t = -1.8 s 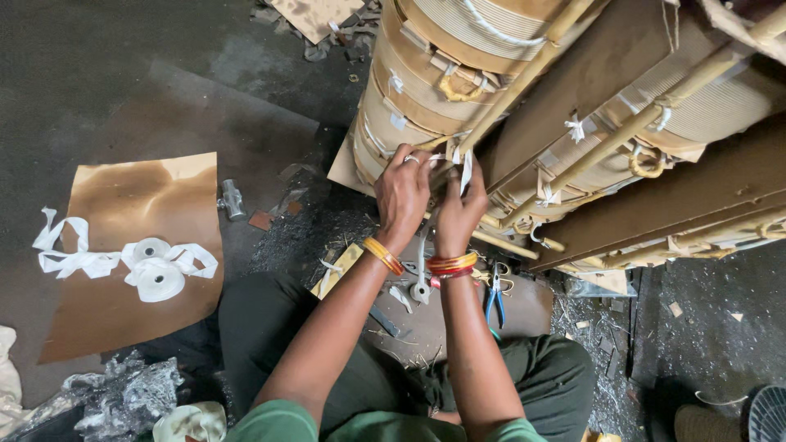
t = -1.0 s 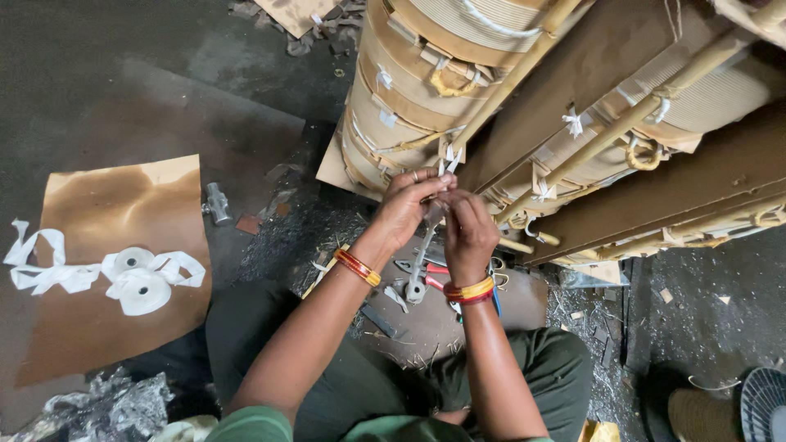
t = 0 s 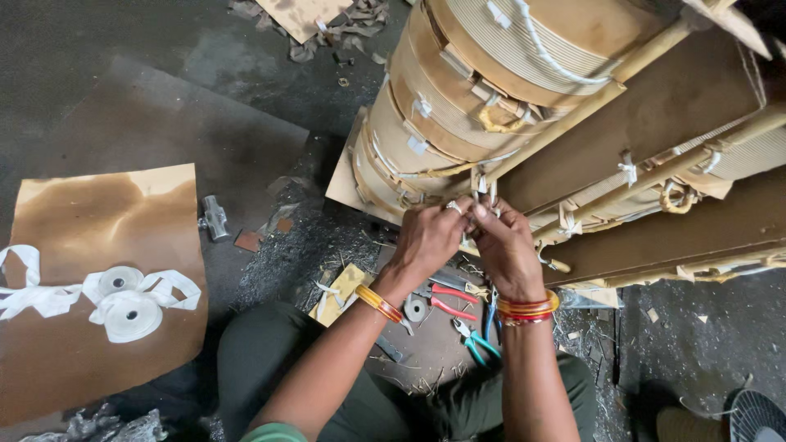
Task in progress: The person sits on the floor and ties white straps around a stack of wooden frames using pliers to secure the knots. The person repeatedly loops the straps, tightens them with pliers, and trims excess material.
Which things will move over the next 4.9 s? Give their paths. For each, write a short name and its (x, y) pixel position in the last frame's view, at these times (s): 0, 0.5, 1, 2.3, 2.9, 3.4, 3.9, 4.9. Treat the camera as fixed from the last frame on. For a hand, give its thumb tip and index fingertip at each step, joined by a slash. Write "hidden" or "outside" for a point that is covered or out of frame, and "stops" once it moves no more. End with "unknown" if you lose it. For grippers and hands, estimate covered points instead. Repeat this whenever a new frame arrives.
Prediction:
white cloth strap: (481, 206) (478, 205) (478, 201) (478, 212) (474, 230) (475, 224) (467, 201) (475, 208)
left hand: (469, 216)/(474, 206) (448, 222)/(474, 206) (450, 221)/(463, 204) (464, 227)/(460, 227) (471, 222)/(468, 217) (465, 210)/(457, 198) (457, 217)/(469, 185) (464, 223)/(462, 223)
right hand: (484, 210)/(477, 207) (496, 195)/(483, 218) (512, 197)/(496, 216) (499, 211)/(490, 198) (491, 228)/(472, 207) (485, 212)/(477, 203) (477, 225)/(463, 210) (504, 255)/(485, 242)

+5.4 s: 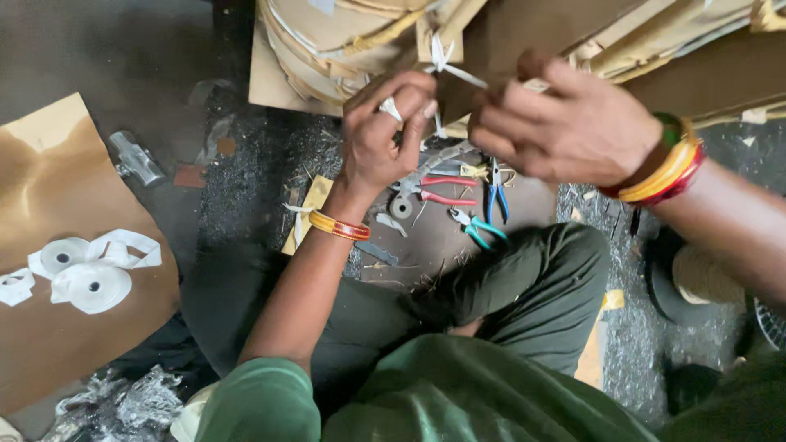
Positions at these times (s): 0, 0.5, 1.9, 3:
white cloth strap: (445, 74) (433, 73) (443, 64) (493, 153)
teal-handled cutting pliers: (476, 227) (468, 218) (504, 83) (478, 224)
left hand: (426, 105)/(424, 109) (447, 69)/(431, 67) (442, 79)/(439, 80) (498, 151)/(500, 142)
right hand: (515, 141)/(495, 119) (478, 219)/(482, 211) (472, 123)/(492, 115) (481, 216)/(484, 147)

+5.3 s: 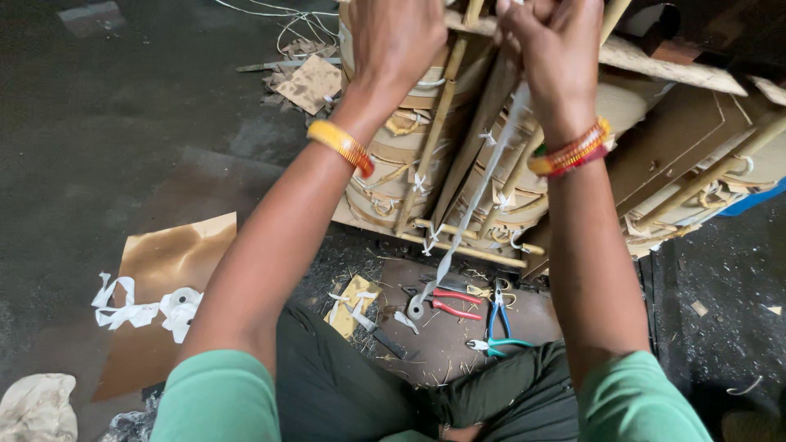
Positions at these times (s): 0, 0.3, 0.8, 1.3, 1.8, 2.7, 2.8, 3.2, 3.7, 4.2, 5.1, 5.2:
white cloth strap: (506, 133) (501, 164) (474, 54) (484, 48) (482, 49) (476, 64) (473, 66) (469, 69) (472, 72) (454, 100) (462, 52) (454, 53)
left hand: (427, 22)/(424, 30) (443, 128)/(449, 121) (453, 65)/(447, 62) (456, 68)/(451, 63) (447, 56)/(445, 39) (437, 46)/(440, 60) (440, 47)/(442, 59) (444, 48)/(434, 56) (459, 54)/(460, 62) (460, 51)/(473, 58) (447, 57)/(452, 59) (448, 56)/(451, 54)
right hand: (506, 12)/(506, 20) (467, 75)/(471, 74) (474, 72)/(481, 65) (478, 66)/(482, 55) (470, 56)/(491, 22) (460, 71)/(479, 56) (461, 73)/(478, 56) (454, 67)/(469, 64) (466, 93)/(475, 84) (471, 88)/(478, 64) (485, 52)/(465, 55) (474, 45)/(458, 55)

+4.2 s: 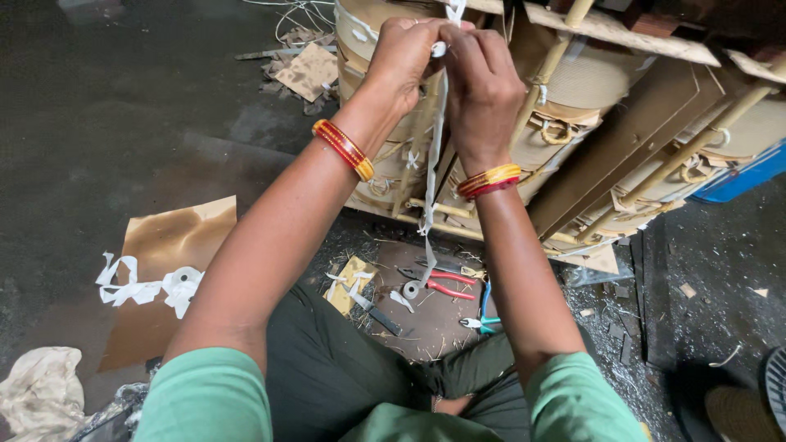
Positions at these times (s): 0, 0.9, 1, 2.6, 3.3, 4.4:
white cloth strap: (442, 68) (451, 23) (443, 24) (451, 17) (446, 17) (445, 55)
left hand: (449, 22)/(461, 29) (437, 29)/(441, 31) (438, 28)/(441, 26) (436, 27)/(434, 39) (421, 46)/(429, 28) (435, 21)/outside
right hand: (456, 51)/(461, 27) (471, 21)/(453, 25) (460, 14)/(446, 24) unknown

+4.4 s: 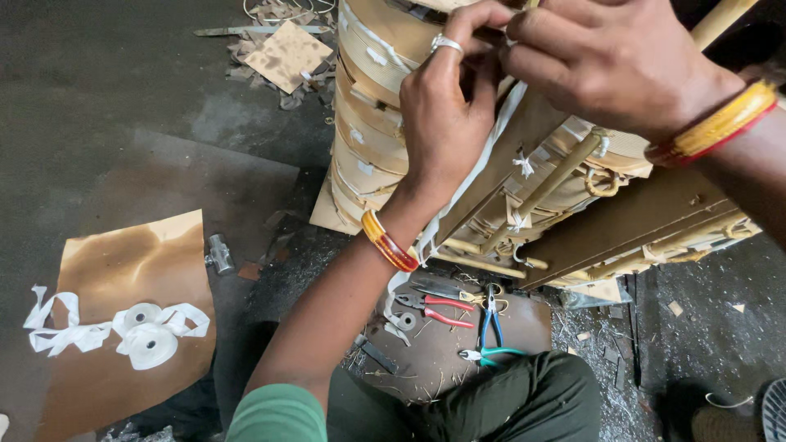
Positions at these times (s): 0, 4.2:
white cloth strap: (506, 110) (415, 209)
teal-handled cutting pliers: (488, 356) (520, 183)
left hand: (494, 60)/(506, 22) (456, 54)/(431, 71)
right hand: (551, 72)/(529, 62) (464, 191)/(464, 208)

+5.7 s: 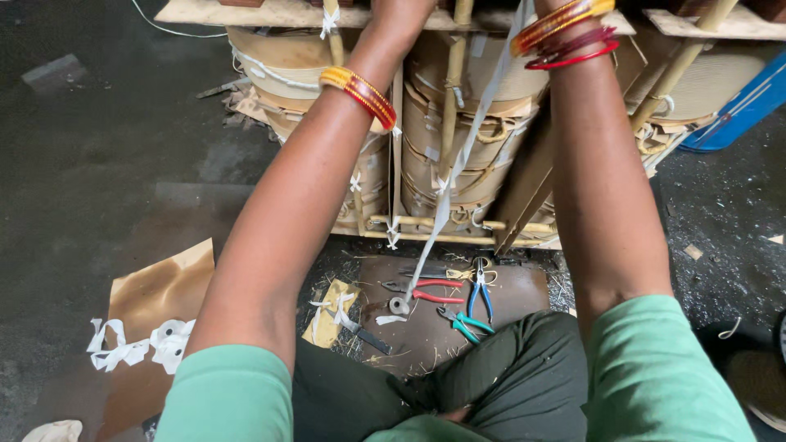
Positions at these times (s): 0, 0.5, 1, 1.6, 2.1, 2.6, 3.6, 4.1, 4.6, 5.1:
white cloth strap: (484, 108) (493, 123) (486, 71) (478, 44) (494, 53) (480, 48) (456, 81) (459, 49) (456, 41) (460, 38)
left hand: outside/(426, 10) (444, 84)/(446, 86) (458, 112)/(453, 114) (436, 49)/(436, 42) (443, 44)/(436, 47) (439, 48)/(448, 59) (455, 50)/(462, 60) (456, 57)/(459, 62) (446, 38)/(445, 42) (446, 57)/(446, 49)

